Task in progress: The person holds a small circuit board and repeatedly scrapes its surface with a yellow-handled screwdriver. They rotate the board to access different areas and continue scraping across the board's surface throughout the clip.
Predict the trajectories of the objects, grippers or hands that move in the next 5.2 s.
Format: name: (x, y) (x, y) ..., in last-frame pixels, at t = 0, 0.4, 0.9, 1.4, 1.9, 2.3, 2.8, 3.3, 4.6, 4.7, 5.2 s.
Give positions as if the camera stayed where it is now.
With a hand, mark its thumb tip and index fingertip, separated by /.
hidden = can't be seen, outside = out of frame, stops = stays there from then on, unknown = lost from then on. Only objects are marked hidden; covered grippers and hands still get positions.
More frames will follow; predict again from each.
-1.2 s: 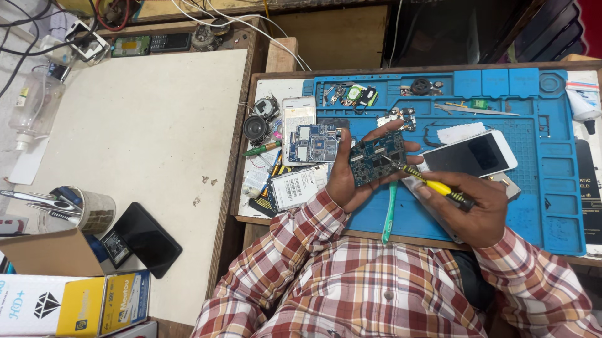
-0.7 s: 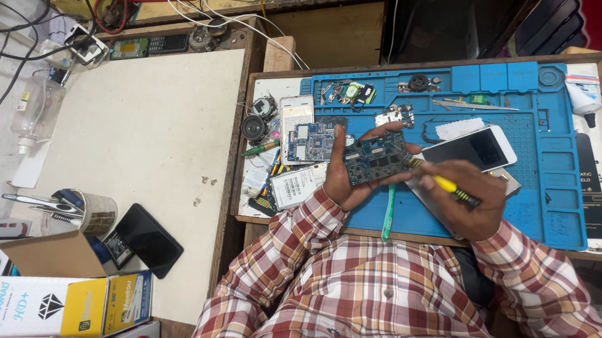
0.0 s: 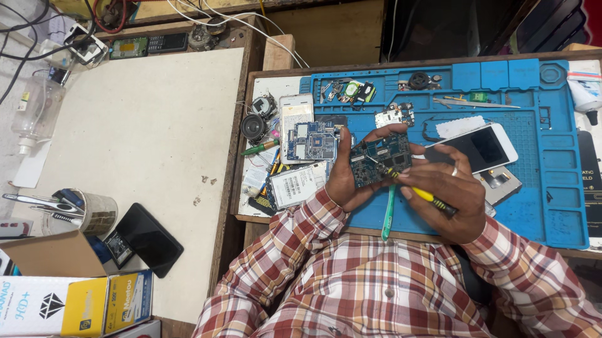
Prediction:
dark blue-green circuit board: (380, 159) (375, 157) (374, 154) (373, 152) (379, 157) (375, 156) (373, 155) (374, 152) (375, 148) (372, 143) (369, 142)
yellow and black screwdriver: (418, 191) (426, 185) (433, 182) (445, 174) (404, 198) (422, 190) (423, 187) (415, 193) (421, 189) (413, 195) (415, 193)
left hand: (339, 127)/(403, 130) (328, 126)/(399, 123) (327, 123)/(398, 119) (323, 123)/(394, 117) (339, 128)/(402, 126) (330, 127)/(396, 125) (323, 126)/(393, 123) (331, 139)/(392, 112) (373, 178)/(379, 106) (371, 176)/(375, 104) (374, 176)/(364, 101)
right hand: (405, 193)/(402, 181) (416, 187)/(414, 175) (421, 184)/(421, 173) (432, 176)/(431, 163) (392, 204)/(390, 191) (408, 193)/(405, 181) (416, 186)/(414, 176) (405, 191)/(403, 180) (406, 190)/(405, 178) (405, 192)/(403, 181) (402, 196)/(398, 185)

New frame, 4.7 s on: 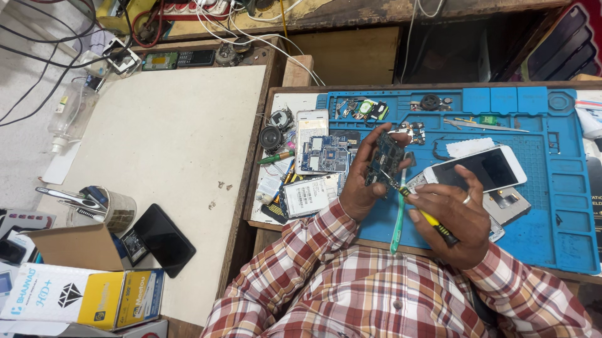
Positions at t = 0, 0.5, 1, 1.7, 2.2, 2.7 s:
dark blue-green circuit board: (385, 161) (382, 159) (380, 163) (379, 169) stops
yellow and black screwdriver: (423, 213) (425, 211) (420, 215) (436, 214) (438, 209) (446, 198)
left hand: (383, 191)/(388, 124) (386, 191)/(378, 121) (393, 205)/(369, 123) (327, 159)/(400, 134) (326, 152)/(409, 150) (323, 152)/(403, 144)
right hand: (415, 209)/(414, 198) (412, 213)/(409, 202) (408, 218)/(408, 206) (422, 215)/(421, 202) (430, 206)/(426, 198) (435, 201)/(435, 187)

